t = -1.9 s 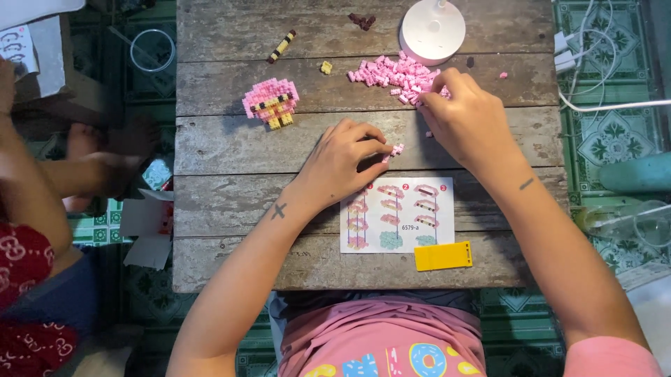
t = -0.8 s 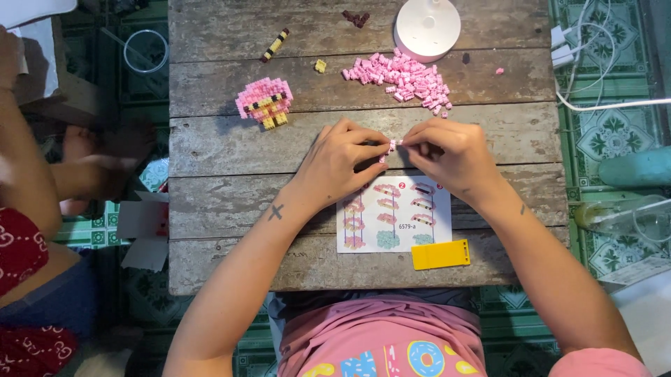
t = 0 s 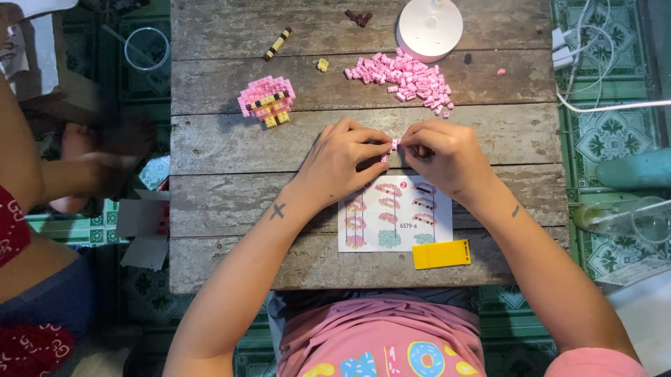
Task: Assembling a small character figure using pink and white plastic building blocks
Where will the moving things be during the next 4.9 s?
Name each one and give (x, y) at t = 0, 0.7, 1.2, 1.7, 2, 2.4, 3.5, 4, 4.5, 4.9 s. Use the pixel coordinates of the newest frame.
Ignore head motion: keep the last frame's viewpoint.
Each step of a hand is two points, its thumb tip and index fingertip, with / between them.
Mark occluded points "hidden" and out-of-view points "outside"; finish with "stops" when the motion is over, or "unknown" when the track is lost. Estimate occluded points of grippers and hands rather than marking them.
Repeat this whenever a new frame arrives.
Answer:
left hand: (385, 166)/(388, 151) (384, 164)/(386, 147) (385, 165)/(394, 135) (388, 165)/(394, 144) (387, 165)/(394, 143) (387, 164)/(394, 144) (382, 163)/(391, 139) (384, 156)/(386, 136) (381, 156)/(382, 143) (381, 155)/(381, 142)
right hand: (406, 146)/(405, 143) (430, 134)/(424, 127) (423, 144)/(421, 139) (408, 142)/(410, 142) (408, 141)/(409, 142) (409, 140)/(409, 141) (427, 118)/(426, 114) (422, 144)/(420, 140) (415, 142)/(412, 141) (414, 143)/(413, 142)

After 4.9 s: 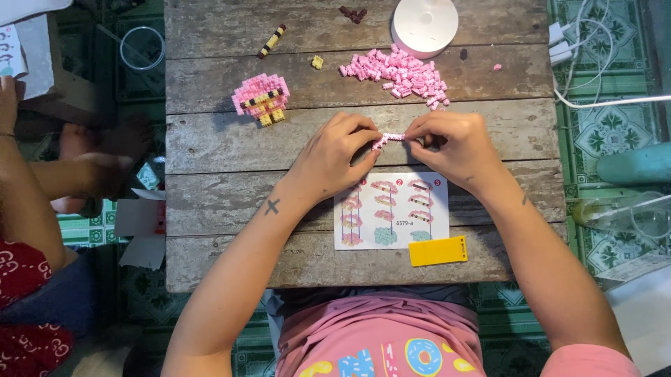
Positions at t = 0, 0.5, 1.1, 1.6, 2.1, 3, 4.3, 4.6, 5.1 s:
pink block arch assembly: (386, 138) (386, 138) (387, 138) (391, 138) (389, 124) (393, 125) (377, 120) stops
small pink brick: hidden hidden hidden hidden hidden hidden hidden (419, 116) (410, 126)
left hand: (377, 152)/(377, 140) (378, 153)/(379, 140) (362, 128)/(382, 122) (397, 140)/(403, 127) (399, 126)/(402, 117) (401, 126)/(406, 117) (396, 119)/(398, 109) (381, 108)/(399, 110) (382, 97)/(397, 110)
right hand: (410, 140)/(408, 139) (413, 142)/(409, 142) (438, 111)/(442, 104) (438, 115)/(435, 111) (417, 130)/(417, 117) (410, 131)/(414, 117) (425, 92)/(420, 88) (423, 120)/(418, 111) (413, 133)/(413, 120)

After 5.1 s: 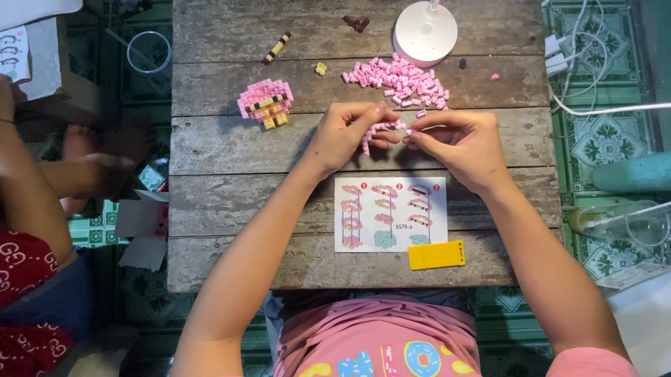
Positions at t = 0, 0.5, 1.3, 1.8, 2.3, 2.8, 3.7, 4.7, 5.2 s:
left hand: (383, 104)/(396, 116) (391, 130)/(396, 120) (394, 132)/(399, 119) (384, 111)/(395, 122) (380, 105)/(393, 120) (386, 115)/(397, 119) (379, 111)/(393, 124) (386, 130)/(397, 124) (381, 119)/(399, 129)

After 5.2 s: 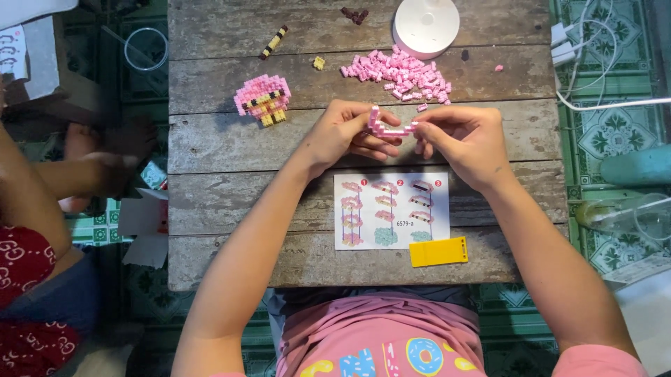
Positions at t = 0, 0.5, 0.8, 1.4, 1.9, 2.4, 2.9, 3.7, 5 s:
left hand: (381, 113)/(399, 123) (378, 114)/(396, 128) (376, 107)/(396, 126) (380, 114)/(397, 123) (368, 92)/(396, 122) (370, 94)/(395, 123) (391, 126)/(403, 117) (396, 127)/(404, 118) (392, 124)/(403, 108)
right hand: (418, 126)/(414, 121) (422, 123)/(417, 119) (419, 124)/(416, 119) (421, 123)/(418, 116) (417, 126)/(417, 118) (408, 134)/(412, 126) (414, 131)/(417, 125) (404, 140)/(407, 128) (411, 131)/(417, 116)

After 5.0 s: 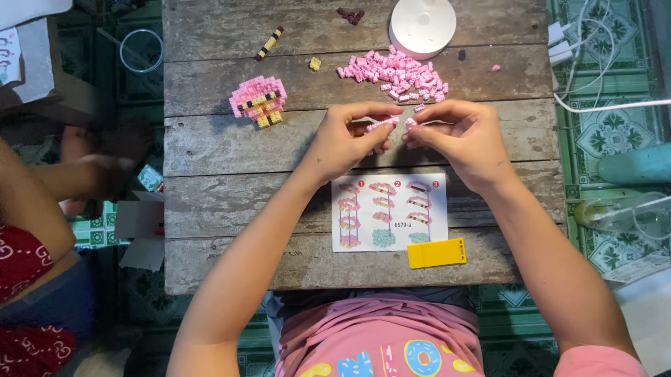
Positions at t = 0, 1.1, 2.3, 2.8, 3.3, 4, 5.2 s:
pink block arch assembly: (381, 124) (376, 126) hidden (371, 135) (372, 147) stops
small pink brick: (410, 123) (404, 123) hidden (388, 137) stops
left hand: (390, 125)/(401, 110) (395, 122)/(400, 116) (388, 135)/(395, 132) (381, 140)/(384, 124) (371, 150)/(376, 149) (371, 149)/(377, 144) (372, 147)/(377, 141)
right hand: (409, 133)/(414, 118) (400, 132)/(410, 121) (412, 137)/(412, 128) (413, 145)/(409, 137) (392, 153)/(392, 152) (389, 153)/(386, 151) (394, 140)/(389, 139)

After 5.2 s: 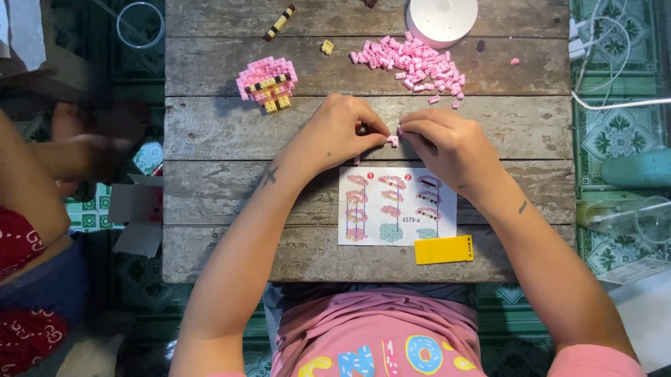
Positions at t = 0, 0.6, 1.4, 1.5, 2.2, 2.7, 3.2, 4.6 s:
left hand: (384, 139)/(389, 132) (384, 137)/(389, 133) (384, 135)/(387, 133) (384, 136)/(388, 133) (369, 95)/(375, 89) (368, 72)/(367, 67) (369, 84)/(365, 82) (387, 118)/(392, 117)
right hand: (407, 133)/(402, 130) (406, 142)/(405, 141) (405, 147)/(404, 146) (405, 148)/(403, 146) (430, 116)/(428, 112) (399, 78)/(402, 75) (417, 120)/(416, 117) (407, 117)/(405, 117)

